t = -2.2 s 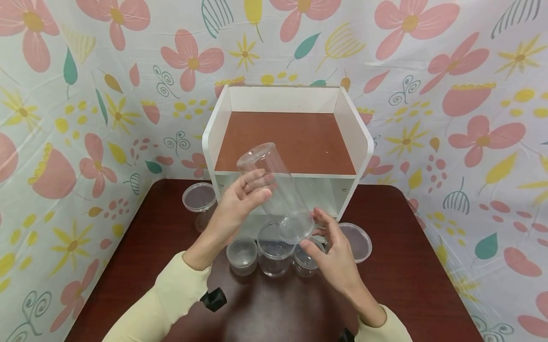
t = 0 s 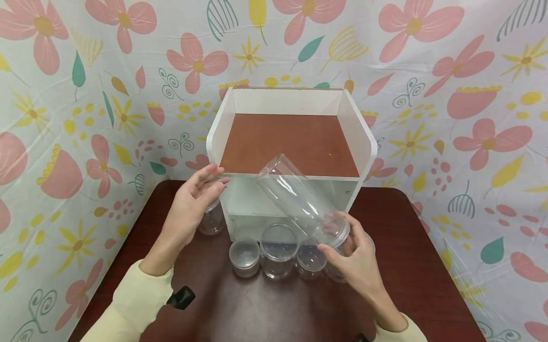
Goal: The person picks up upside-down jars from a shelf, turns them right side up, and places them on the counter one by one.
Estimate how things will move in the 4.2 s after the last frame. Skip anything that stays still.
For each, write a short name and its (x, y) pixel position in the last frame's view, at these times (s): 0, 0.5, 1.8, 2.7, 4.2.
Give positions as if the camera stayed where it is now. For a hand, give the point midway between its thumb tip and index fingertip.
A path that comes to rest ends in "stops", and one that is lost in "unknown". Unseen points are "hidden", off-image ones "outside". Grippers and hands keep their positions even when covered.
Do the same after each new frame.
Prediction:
tall clear plastic jar with lid: (303, 201) (326, 200) (400, 203) (433, 199) (368, 201)
left hand: (229, 176) (216, 172) (232, 182) stops
right hand: (336, 230) (362, 227) (456, 214) (485, 187) (384, 187)

